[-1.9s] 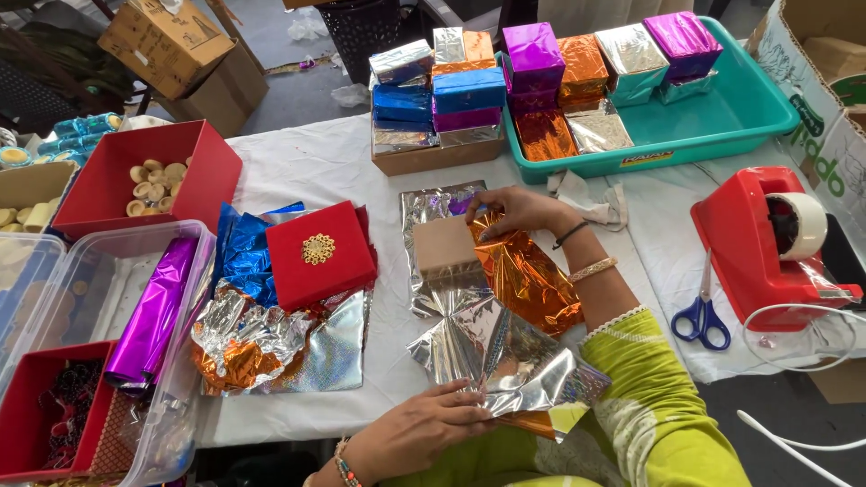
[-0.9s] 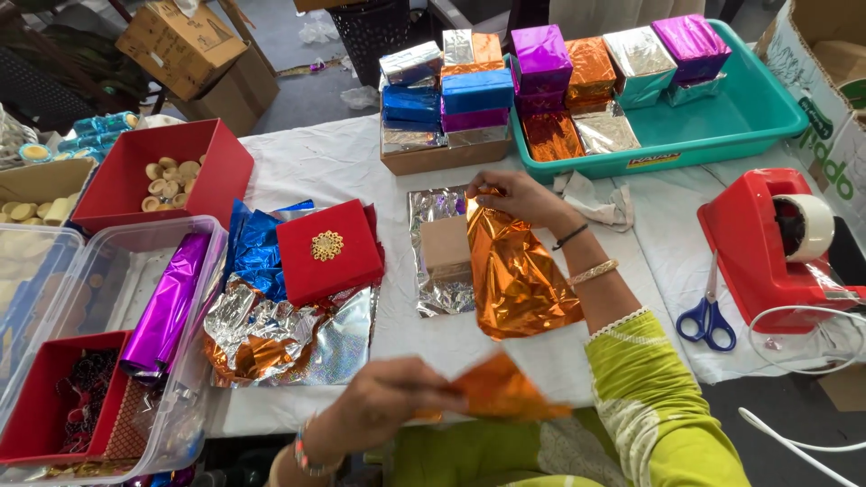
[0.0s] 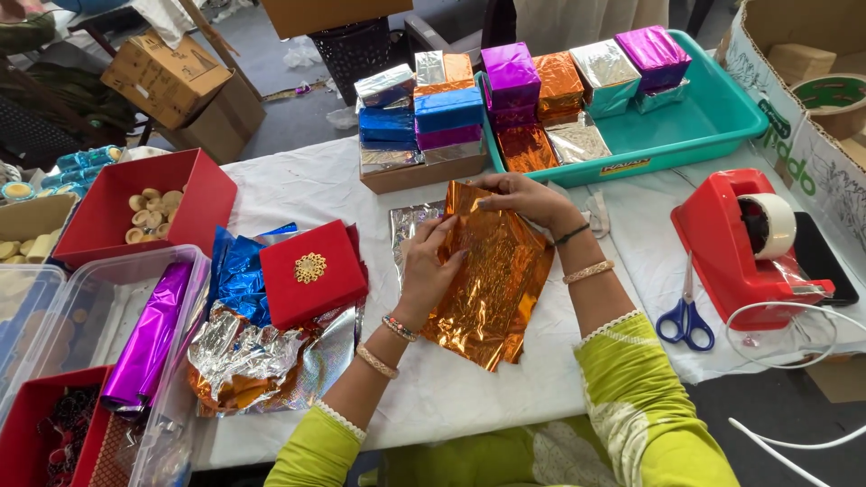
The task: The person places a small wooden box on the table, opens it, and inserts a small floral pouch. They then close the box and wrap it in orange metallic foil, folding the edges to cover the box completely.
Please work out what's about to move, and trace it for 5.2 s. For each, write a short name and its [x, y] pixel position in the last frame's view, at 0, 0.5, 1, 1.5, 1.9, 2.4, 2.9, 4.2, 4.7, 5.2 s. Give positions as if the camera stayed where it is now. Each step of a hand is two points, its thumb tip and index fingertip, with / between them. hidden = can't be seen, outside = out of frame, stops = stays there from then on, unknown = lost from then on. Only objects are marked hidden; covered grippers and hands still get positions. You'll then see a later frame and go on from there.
small brown box: [433, 260] [433, 260] [433, 260] [433, 260] [433, 260] [433, 260] [438, 263] [462, 183] [467, 174] [479, 225]
smooth orange foil sheet: [444, 318] [441, 300] [430, 311] [388, 334] [372, 333] [373, 322] [373, 338] [428, 244] [435, 256] [438, 268]
crinkled orange foil sheet: [490, 277] [484, 274] [470, 277] [480, 262] [526, 287] [515, 288] stops
left hand: [461, 252]/[454, 214] [449, 257]/[443, 219] [433, 259]/[431, 243] [375, 280]/[377, 276] [365, 273]/[373, 272] [340, 273]/[335, 277] [337, 316]/[338, 317] [396, 234]/[400, 229] [415, 250]/[402, 225] [417, 222]/[421, 217]
right hand: [482, 197]/[468, 187] [482, 195]/[473, 193] [471, 203]/[469, 198] [484, 196]/[485, 191] [498, 231]/[491, 219] [482, 207]/[473, 199] [450, 289]/[427, 229] [458, 197]/[461, 166] [470, 187]/[470, 144] [476, 243]/[476, 192]

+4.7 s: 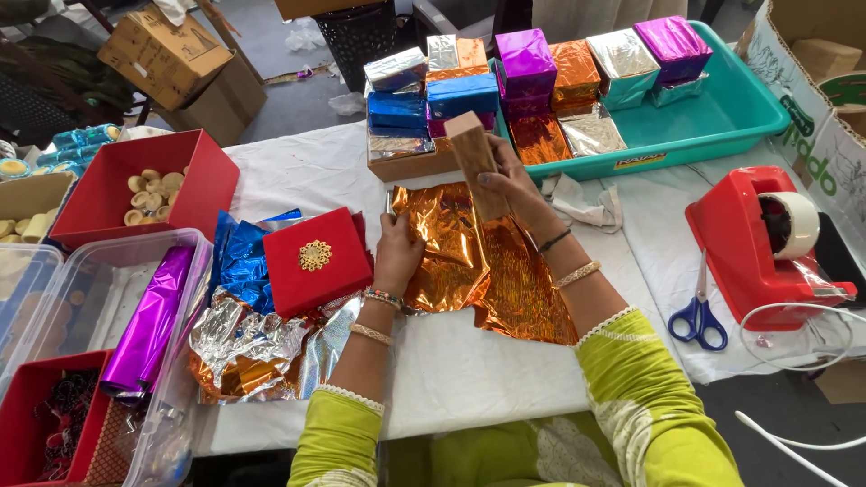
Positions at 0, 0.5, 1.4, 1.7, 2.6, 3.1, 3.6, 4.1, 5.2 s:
small brown box: [478, 165] [488, 217] [495, 238] [493, 237] [497, 242] [487, 232] stops
smooth orange foil sheet: [440, 248] [443, 260] [434, 244] [434, 244] [414, 242] [236, 253] [268, 285] [262, 276] [74, 305]
flat silver foil sheet: hidden hidden hidden hidden [385, 298] hidden hidden hidden outside
left hand: [419, 241]/[406, 215] [423, 213]/[427, 207] [481, 268]/[463, 207] [459, 237]/[439, 205] [387, 223]/[360, 180] [214, 273]/[177, 206] [241, 289]/[235, 245] [197, 295]/[195, 247] [40, 321]/outside
right hand: [480, 178]/[480, 135] [483, 235]/[484, 184] [504, 199]/[508, 196] [483, 252]/[481, 208] [493, 269]/[478, 211] [395, 239]/[387, 224] [325, 260]/[307, 251] [321, 263]/[313, 252] [310, 263]/[293, 263]

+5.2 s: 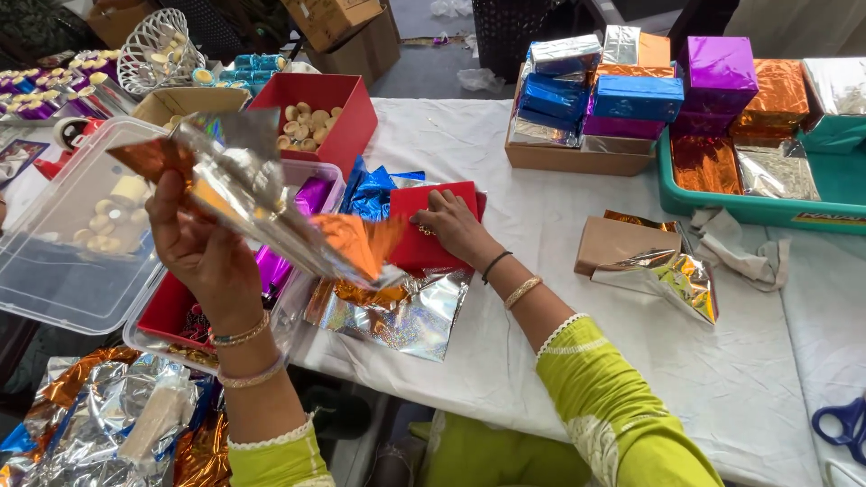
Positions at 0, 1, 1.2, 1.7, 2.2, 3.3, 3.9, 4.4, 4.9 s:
smooth orange foil sheet: [264, 210] [388, 262] [393, 243] [412, 267] [415, 275] [403, 280] [403, 280] [418, 266] [414, 261]
flat silver foil sheet: [244, 162] [386, 195] [396, 196] [423, 197] [423, 197] [423, 197] [423, 197] [421, 189] [420, 183]
crumpled silver and orange foil: [363, 291] [363, 291] [366, 319] [348, 265] [346, 268] [339, 292] [318, 288] stops
left hand: [230, 214]/[170, 178] [345, 240]/[339, 207] [350, 295]/[339, 270] [357, 304]/[359, 277] [356, 305]/[357, 280] [330, 305]/[326, 305] [375, 285]/[368, 263] [403, 248]/[375, 205] [399, 217]/[396, 202]
right hand: [428, 225]/[412, 220] [415, 218]/[421, 184] [419, 220]/[422, 184] [430, 224]/[404, 201] [404, 256]/[373, 239] [409, 258]/[366, 254] [401, 253]/[377, 229] [432, 221]/[434, 183] [432, 194]/[433, 169]

